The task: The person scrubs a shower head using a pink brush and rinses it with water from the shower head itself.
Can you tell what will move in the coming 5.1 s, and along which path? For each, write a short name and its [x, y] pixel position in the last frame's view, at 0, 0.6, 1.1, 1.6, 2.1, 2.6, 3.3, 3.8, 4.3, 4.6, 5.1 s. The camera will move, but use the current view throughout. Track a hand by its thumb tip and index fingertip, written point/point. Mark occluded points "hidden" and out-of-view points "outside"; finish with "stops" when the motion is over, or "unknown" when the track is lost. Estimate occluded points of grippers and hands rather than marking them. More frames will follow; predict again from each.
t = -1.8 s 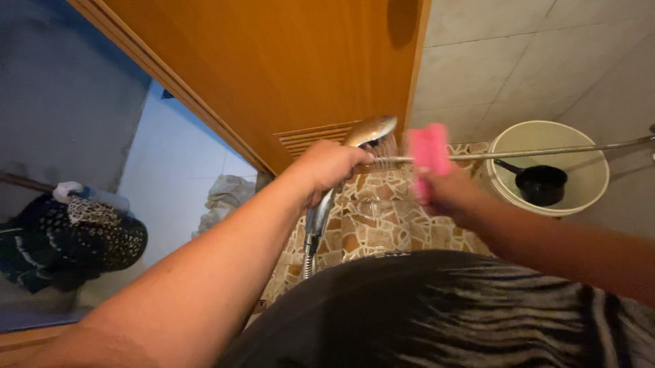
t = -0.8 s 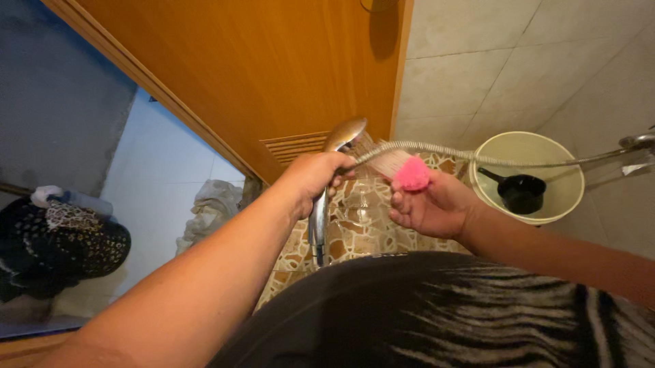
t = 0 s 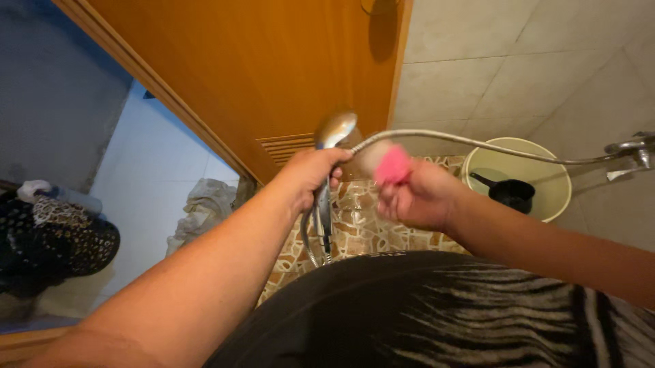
chrome shower head with hose: [326, 146] [361, 163] [358, 162] [350, 157] [344, 152] [340, 150] [347, 146] [351, 136] [321, 116] [284, 109] [322, 38]
pink scrub brush: [389, 164] [379, 193] [397, 178] [400, 176] [376, 180] [376, 173] [374, 175] [434, 174] [376, 112] [395, 75] [358, 21]
left hand: [347, 154]/[343, 162] [346, 194]/[350, 182] [346, 183]/[340, 175] [338, 189]/[333, 178] [338, 184]/[334, 175] [343, 182]/[340, 176] [352, 177]/[347, 171] [356, 171]/[354, 162] [339, 134]/[328, 112] [305, 102]/[306, 90] [358, 61]/[372, 38]
right hand: [392, 167]/[384, 171] [374, 180]/[368, 164] [388, 189]/[383, 158] [391, 188]/[392, 184] [371, 187]/[367, 176] [368, 181]/[369, 174] [369, 182]/[367, 181] [424, 176]/[425, 180] [382, 120]/[368, 115] [398, 81]/[383, 85] [359, 40]/[368, 1]

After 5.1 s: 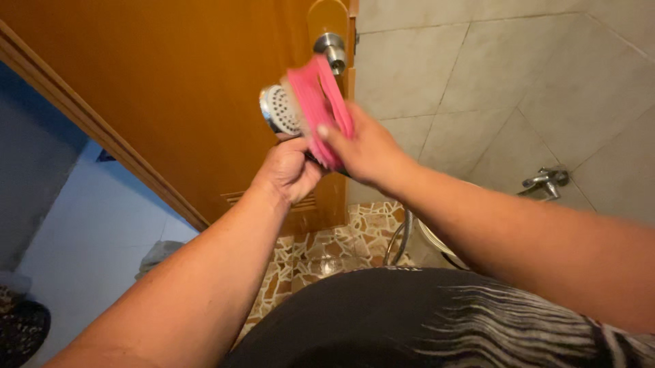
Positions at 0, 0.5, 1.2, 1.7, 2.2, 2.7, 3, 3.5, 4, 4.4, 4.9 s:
chrome shower head with hose: [289, 121] [286, 119] [287, 112] [272, 112] [300, 103] [313, 103] [270, 118] [256, 126] [256, 128] [266, 128] [252, 142]
pink scrub brush: [318, 110] [331, 130] [365, 145] [356, 143] [358, 147] [372, 180] [345, 158] [353, 157] [371, 173] [369, 175] [363, 197]
left hand: [318, 136]/[326, 120] [303, 120]/[320, 113] [293, 100]/[308, 114] [285, 89]/[307, 120] [332, 108]/[326, 134] [330, 98]/[319, 111] [282, 99]/[295, 119] [255, 103]/[284, 123] [257, 106]/[294, 128] [271, 105]/[298, 128] [256, 122]/[286, 149]
right hand: [320, 122]/[324, 98] [333, 137]/[335, 139] [355, 148]/[352, 154] [359, 152]/[354, 155] [360, 159]/[354, 157] [364, 184]/[355, 188] [349, 169]/[342, 171] [357, 170]/[355, 171] [367, 174]/[371, 174] [366, 178]/[364, 180] [366, 199]/[364, 206]

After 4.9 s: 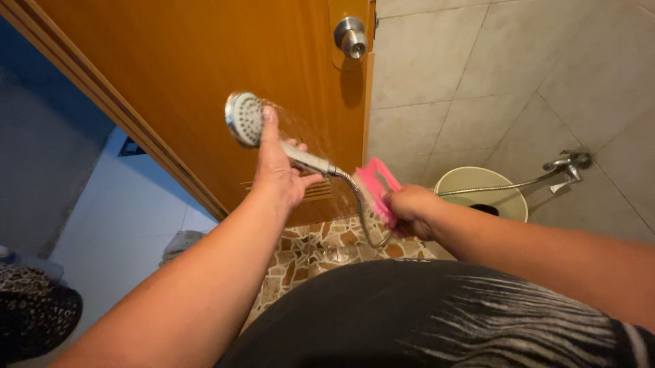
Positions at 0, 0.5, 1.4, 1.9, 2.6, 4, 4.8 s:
chrome shower head with hose: [262, 133] [252, 140] [235, 142] [225, 144] [185, 151] [274, 175] [262, 208]
pink scrub brush: [377, 189] [374, 184] [341, 189] [348, 146] [319, 206] [303, 193] [293, 222]
left hand: [266, 112]/[297, 139] [259, 115]/[288, 141] [246, 124]/[280, 139] [249, 133]/[259, 144] [200, 135]/[222, 150] [287, 192]/[290, 198] [273, 226]/[270, 234]
right hand: [379, 191]/[378, 198] [375, 191]/[373, 200] [355, 213]/[367, 190] [344, 163]/[342, 171] [322, 207]/[319, 223] [302, 195]/[288, 215] [300, 224]/[293, 238]

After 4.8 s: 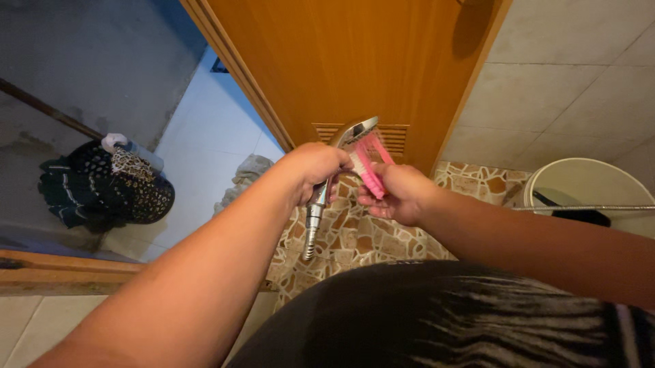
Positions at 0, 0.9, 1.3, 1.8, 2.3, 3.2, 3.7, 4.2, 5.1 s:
chrome shower head with hose: [342, 141] [332, 128] [328, 124] [321, 113] [321, 108] [282, 88] [340, 135] [442, 82] [493, 104]
pink scrub brush: [369, 162] [363, 158] [367, 155] [363, 144] [367, 155] [448, 186] [476, 102] [500, 59] [541, 43]
left hand: [350, 163]/[345, 170] [337, 154]/[335, 146] [338, 152]/[335, 143] [332, 144]/[331, 135] [331, 140]/[330, 132] [299, 119]/[300, 117] [339, 157]/[342, 157] [440, 99]/[448, 117] [528, 81]/[537, 109]
right hand: [377, 166]/[366, 178] [375, 164]/[363, 171] [383, 159]/[372, 153] [382, 149]/[368, 156] [381, 162]/[369, 166] [442, 193]/[429, 198] [484, 107]/[450, 107] [492, 71]/[473, 80] [563, 69]/[584, 30]

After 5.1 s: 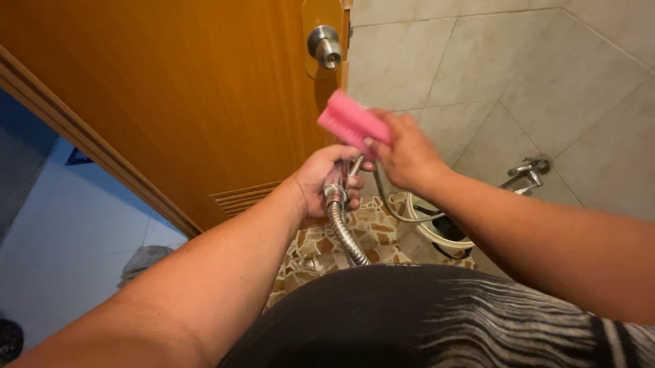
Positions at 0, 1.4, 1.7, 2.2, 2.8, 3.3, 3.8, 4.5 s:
chrome shower head with hose: [340, 169] [330, 162] [331, 161] [328, 194] [338, 180] [342, 168] [339, 169] [336, 159]
pink scrub brush: [354, 124] [350, 149] [351, 148] [340, 140] [350, 153] [365, 123] [345, 139] [377, 126]
left hand: [356, 149]/[369, 166] [325, 152]/[337, 169] [330, 153]/[338, 168] [347, 182]/[342, 185] [339, 190]/[332, 190] [344, 180]/[341, 188] [348, 177]/[348, 178] [324, 154]/[341, 164]
right hand: [373, 138]/[376, 113] [362, 173]/[372, 147] [364, 174]/[374, 145] [361, 151]/[356, 121] [373, 149]/[360, 130] [373, 138]/[370, 123] [367, 146]/[368, 129] [379, 143]/[389, 134]

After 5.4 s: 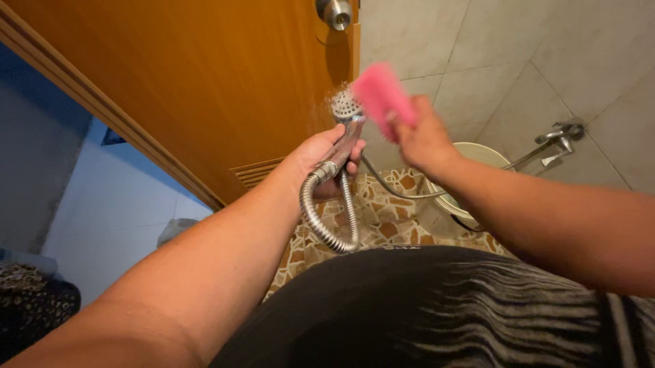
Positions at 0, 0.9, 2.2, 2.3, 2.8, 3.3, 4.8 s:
chrome shower head with hose: [351, 131] [372, 144] [356, 124] [359, 121] [364, 117] [361, 122] [367, 123]
pink scrub brush: [384, 98] [393, 124] [374, 75] [372, 72] [387, 65] [369, 84] [386, 80]
left hand: [340, 124]/[356, 140] [366, 140]/[367, 168] [328, 105]/[360, 127] [330, 103]/[363, 125] [333, 90]/[368, 122] [340, 84]/[373, 115] [356, 105]/[375, 124]
right hand: [389, 112]/[399, 110] [390, 111]/[372, 119] [383, 100]/[391, 68] [375, 100]/[380, 72] [398, 86]/[406, 58] [387, 98]/[394, 73] [417, 87]/[423, 54]

